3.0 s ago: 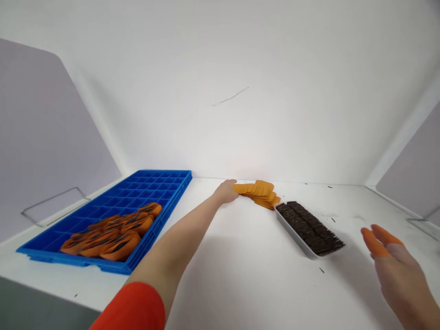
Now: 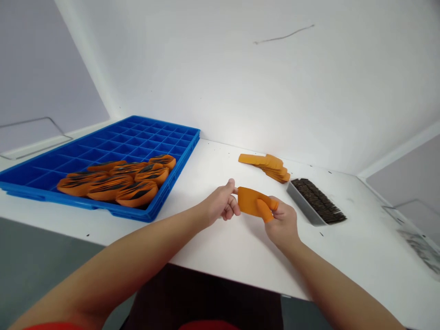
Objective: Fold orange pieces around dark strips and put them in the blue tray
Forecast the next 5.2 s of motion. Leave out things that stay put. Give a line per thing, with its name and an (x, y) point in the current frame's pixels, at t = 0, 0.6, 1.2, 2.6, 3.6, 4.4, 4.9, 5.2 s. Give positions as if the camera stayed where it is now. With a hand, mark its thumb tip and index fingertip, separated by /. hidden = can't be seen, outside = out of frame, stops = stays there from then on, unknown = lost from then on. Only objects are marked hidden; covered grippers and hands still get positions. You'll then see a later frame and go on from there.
left hand: (234, 178)/(243, 196) (254, 214)/(253, 185) (250, 210)/(256, 205) unknown
right hand: (258, 201)/(256, 210) (255, 207)/(259, 212) (256, 209)/(257, 210) (258, 205)/(259, 215) (355, 217)/(350, 215) (334, 222)/(332, 221) (335, 224)/(339, 226) (337, 227)/(339, 221)

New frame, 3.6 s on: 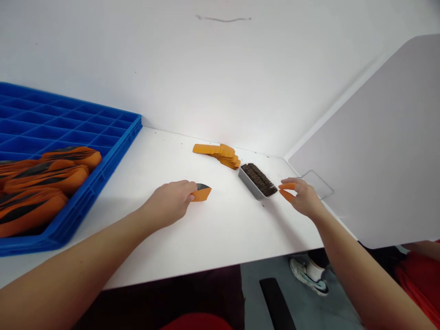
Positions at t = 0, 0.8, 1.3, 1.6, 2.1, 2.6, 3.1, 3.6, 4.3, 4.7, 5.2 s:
dark brown strip: hidden hidden hidden hidden hidden hidden (269, 180) (270, 181) (273, 179) (265, 174) (209, 180)
right hand: (282, 190)/(279, 188) (270, 196)/(269, 196) (271, 197)/(274, 199) (272, 199)/(274, 195) (265, 180)/(270, 178) (265, 184)/(269, 182) (268, 182)/(270, 180) (270, 180)/(273, 181) (280, 175)/(285, 178) (269, 176)/(274, 176) (217, 181)/(219, 184)

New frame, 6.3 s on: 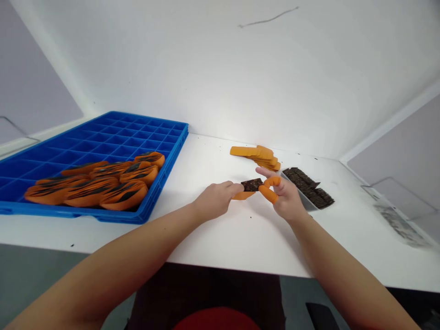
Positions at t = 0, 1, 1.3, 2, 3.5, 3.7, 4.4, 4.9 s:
orange paper pouch: (243, 194) (238, 189) (239, 190) (243, 192) (23, 140) (85, 164) hidden hidden
dark brown strip: (252, 185) (243, 182) (242, 186) hidden hidden hidden hidden hidden
left hand: (229, 195)/(241, 192) (236, 187)/(245, 182) (237, 189)/(245, 185) (237, 190)/(247, 188) outside/(10, 141) (76, 161)/(75, 166) (106, 166)/(104, 176) (230, 142)/(226, 149)
right hand: (262, 188)/(264, 189) (249, 187)/(249, 181) (247, 190)/(247, 184) (247, 190)/(244, 191) unknown

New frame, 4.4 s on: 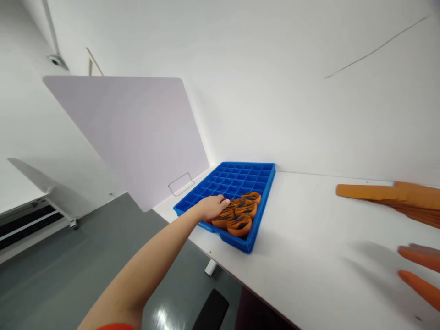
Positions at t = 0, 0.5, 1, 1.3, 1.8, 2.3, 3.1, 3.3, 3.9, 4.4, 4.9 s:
orange paper pouch: hidden (342, 186) (342, 186) (342, 185) (342, 185) (343, 184) (398, 235) (395, 244) (392, 255) (381, 255) (374, 255)
left hand: (226, 197)/(223, 203) (331, 181)/(325, 188) (347, 191)/(345, 189) (346, 190)/(345, 192) (349, 191)/(344, 192) (340, 182)/(339, 186) (378, 219)/(373, 238) (372, 228)/(368, 245) (382, 243)/(376, 249) (369, 245)/(367, 225) (360, 242)/(357, 224)

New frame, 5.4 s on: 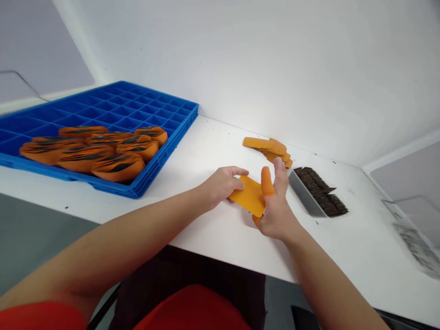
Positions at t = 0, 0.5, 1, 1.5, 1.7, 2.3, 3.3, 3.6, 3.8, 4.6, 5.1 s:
orange paper pouch: (248, 195) (249, 192) (265, 195) (265, 202) (265, 205) (255, 201) (255, 199) (253, 189) (251, 187) (250, 191) (252, 192)
dark brown strip: hidden hidden hidden hidden hidden hidden hidden hidden hidden (327, 186) (369, 177)
left hand: (244, 187)/(249, 173) (245, 189)/(250, 176) (247, 172)/(248, 175) (255, 203)/(270, 193) (253, 204)/(268, 201) (251, 208)/(254, 200) (241, 196)/(244, 197) (235, 188)/(240, 193) (231, 188)/(236, 193) (234, 189)/(234, 195) (235, 191)/(237, 195)
right hand: (250, 205)/(269, 168) (246, 202)/(248, 175) (260, 193)/(255, 191) (258, 196)/(254, 196) (255, 197)/(254, 200) (249, 201)/(250, 206) (252, 199)/(246, 195) (250, 198)/(257, 175) (262, 195)/(270, 174) (331, 189)/(327, 186) (383, 181)/(379, 180)

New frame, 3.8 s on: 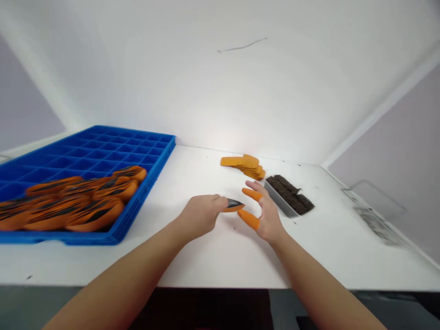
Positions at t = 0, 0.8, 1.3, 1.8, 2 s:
dark brown strip: hidden (296, 190) (316, 178) (242, 199) (241, 202)
right hand: (241, 211)/(244, 191) (299, 191)/(296, 190) (325, 179)/(324, 179) (253, 200)/(251, 198) (253, 202)/(249, 201)

